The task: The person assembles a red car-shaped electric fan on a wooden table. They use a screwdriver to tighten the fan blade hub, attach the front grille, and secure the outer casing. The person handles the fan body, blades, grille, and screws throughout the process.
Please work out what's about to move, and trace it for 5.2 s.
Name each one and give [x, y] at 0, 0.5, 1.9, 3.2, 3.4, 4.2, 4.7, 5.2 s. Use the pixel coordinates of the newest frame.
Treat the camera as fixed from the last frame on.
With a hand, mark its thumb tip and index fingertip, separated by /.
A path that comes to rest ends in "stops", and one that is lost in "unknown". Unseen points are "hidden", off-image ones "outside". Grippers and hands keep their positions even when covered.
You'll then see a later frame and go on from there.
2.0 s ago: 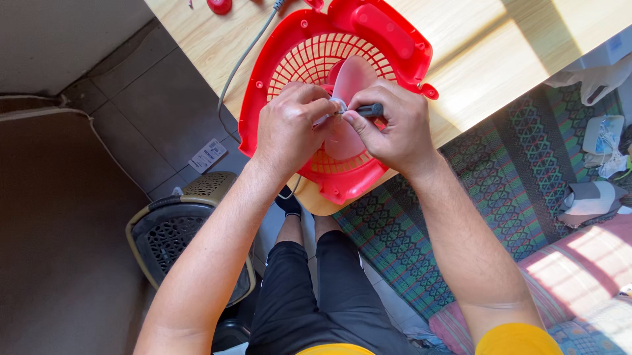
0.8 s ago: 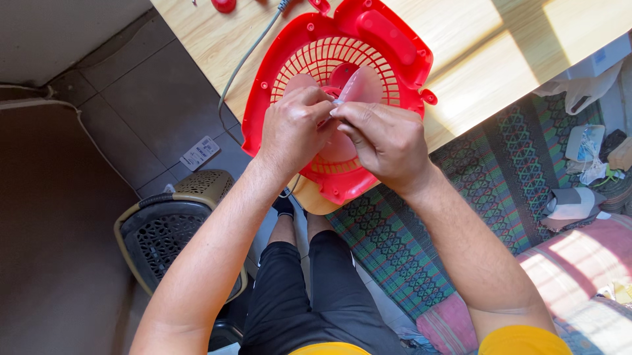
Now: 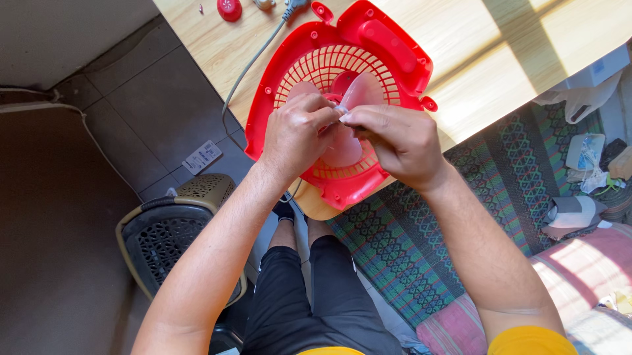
black-handled screwdriver: [354, 127] [349, 131] [350, 130] hidden hidden [341, 121] [357, 124] [413, 182]
left hand: [334, 127]/[341, 114] [337, 126]/[340, 114] [335, 124]/[336, 118] [332, 125]/[330, 117] [330, 121]/[332, 115] [330, 124]/[333, 117] [331, 118]/[334, 113] [329, 115]/[332, 106]
right hand: [359, 123]/[348, 110] [346, 126]/[346, 115] [343, 125]/[348, 114] [349, 126]/[351, 121] [333, 129]/[357, 132] [337, 129]/[353, 131] [351, 120]/[364, 128] [423, 184]/[421, 182]

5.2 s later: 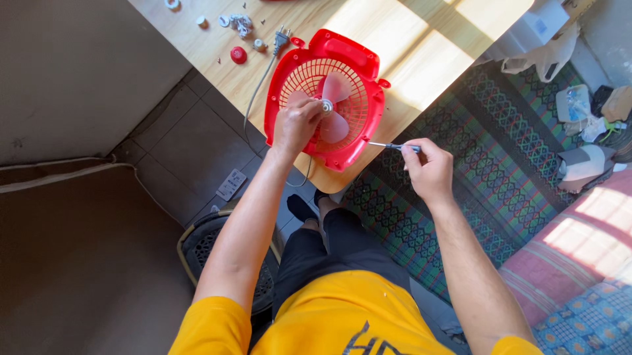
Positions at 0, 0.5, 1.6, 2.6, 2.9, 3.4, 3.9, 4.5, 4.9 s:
red fan housing with translucent blades: [325, 100] [327, 101] [315, 95] [328, 118] [326, 114] [328, 94] [334, 93] [327, 100] [326, 106]
black-handled screwdriver: [397, 147] [377, 138] [324, 112] [331, 125] [341, 128] hidden hidden [352, 111] [338, 107]
left hand: [323, 112]/[324, 105] [324, 116]/[326, 102] [307, 112]/[306, 99] [278, 110]/[296, 113] [278, 102]/[302, 96] [274, 119]/[296, 61] [285, 137]/[292, 56] [245, 104]/[289, 97] [255, 99]/[300, 92]
right hand: [404, 147]/[404, 146] [384, 135]/[389, 137] [311, 116]/[317, 102] [329, 127]/[332, 125] [333, 127]/[339, 121] [352, 116]/[347, 109] [330, 122]/[333, 95] [328, 120]/[351, 106] [348, 112]/[341, 104]

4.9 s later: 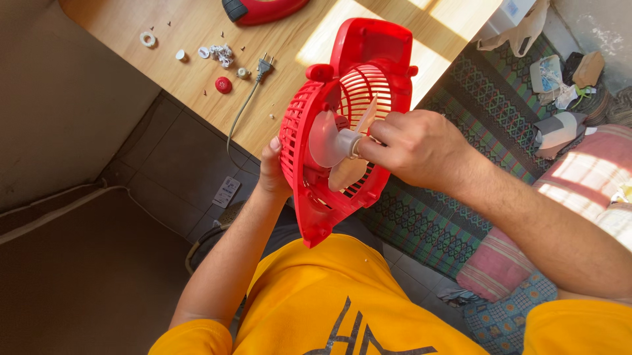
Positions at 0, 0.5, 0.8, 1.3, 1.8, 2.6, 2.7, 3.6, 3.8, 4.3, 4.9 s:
red fan housing with translucent blades: [343, 133] [341, 141] [338, 133] [330, 115] [340, 118] [330, 126] [325, 124] [322, 125] [319, 124] [316, 129] [310, 125]
black-handled screwdriver: [363, 145] [359, 153] [364, 144] [368, 126] [360, 131] [348, 138] [348, 134] hidden hidden [335, 141] [349, 129]
left hand: [275, 140]/[313, 121] [288, 150]/[315, 103] [289, 155]/[301, 93] [272, 142]/[294, 88] [263, 126]/[307, 117] [267, 139]/[301, 107] [266, 140]/[291, 101] [251, 126]/[290, 109] [251, 127]/[290, 111] [254, 138]/[291, 109] [258, 152]/[267, 87]
right hand: [373, 148]/[366, 143] [365, 154]/[369, 150] [352, 150]/[360, 143] [356, 131]/[359, 147] [356, 149]/[371, 133] [340, 147]/[356, 142] [337, 142]/[352, 138] [345, 138]/[338, 128] [342, 139]/[345, 133] [337, 150]/[348, 143] [334, 136]/[342, 149]

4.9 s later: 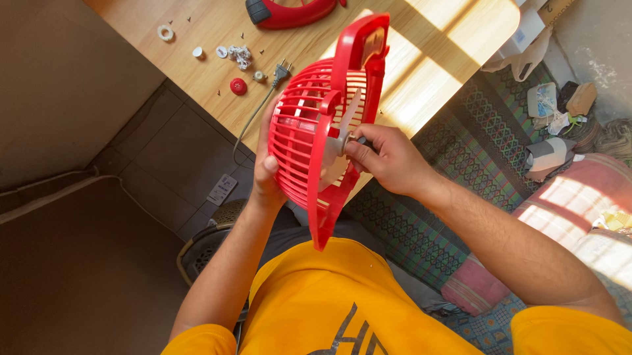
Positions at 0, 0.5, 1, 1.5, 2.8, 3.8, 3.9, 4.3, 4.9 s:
red fan housing with translucent blades: [326, 133] [361, 138] [333, 136] [314, 135] [322, 130] [344, 135] [356, 143] [328, 118] [326, 129]
black-handled screwdriver: [360, 140] [365, 143] [370, 147] [376, 151] [373, 126] [349, 154] [351, 146] [358, 124] [352, 122]
left hand: [275, 157]/[283, 92] [318, 220]/[292, 121] [294, 205]/[278, 107] [255, 146]/[299, 113] [272, 150]/[305, 125] [294, 147]/[323, 125] [305, 141]/[332, 120] [288, 124]/[310, 111] [302, 121]/[320, 114]
right hand: [345, 146]/[352, 159] [358, 115]/[336, 122] [350, 127]/[339, 136] [359, 163]/[363, 151] [375, 137]/[372, 117] [345, 150]/[342, 141] [361, 151]/[353, 136] [356, 129]/[358, 113] [354, 123]/[358, 114]

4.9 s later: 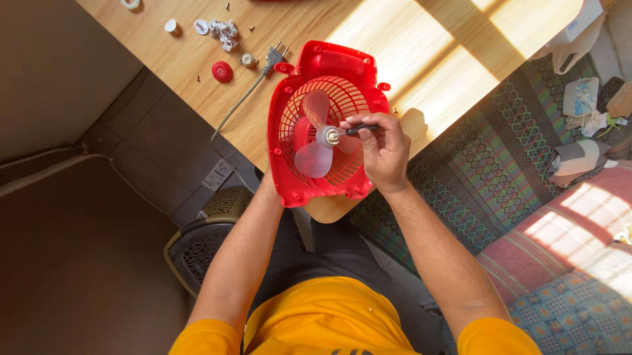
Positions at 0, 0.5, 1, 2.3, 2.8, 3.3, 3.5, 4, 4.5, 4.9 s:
red fan housing with translucent blades: [327, 125] [318, 123] [320, 136] stops
black-handled screwdriver: [357, 129] [333, 146] [330, 161] [327, 155] [324, 155] [320, 154] [320, 153] hidden hidden hidden
left hand: [300, 115]/[322, 106] [241, 115]/[264, 107] [325, 158]/[320, 138] [316, 153]/[323, 142] [317, 154]/[320, 144] [319, 149]/[318, 143] [320, 150]/[318, 142] [321, 152]/[317, 145] [323, 150]/[320, 141] [325, 146]/[320, 143]
right hand: [360, 130]/[366, 120] [330, 150]/[337, 145] [330, 166]/[330, 154] [331, 163]/[337, 152] [335, 159]/[336, 159] [327, 154]/[334, 156] [322, 154]/[334, 155] [327, 157]/[330, 153] [335, 153]/[339, 152] [325, 148]/[338, 148]

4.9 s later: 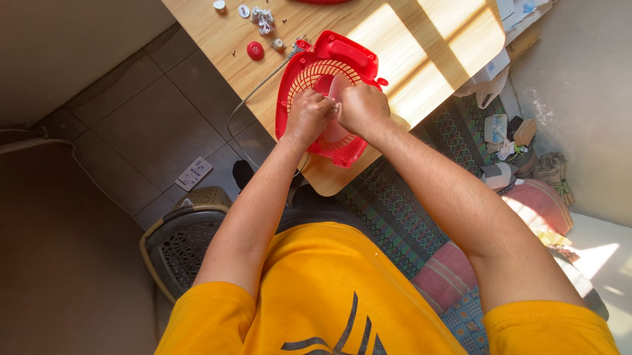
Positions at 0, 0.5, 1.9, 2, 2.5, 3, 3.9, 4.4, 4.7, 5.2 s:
right hand: [339, 108]/[349, 109] [350, 106]/[354, 106] [347, 108]/[351, 109] [347, 110]/[350, 111] [341, 116]/[353, 109] [353, 110]/[357, 110] [328, 105]/[340, 107] [342, 105]/[347, 104] [339, 111]/[343, 115] [334, 103]/[348, 104]

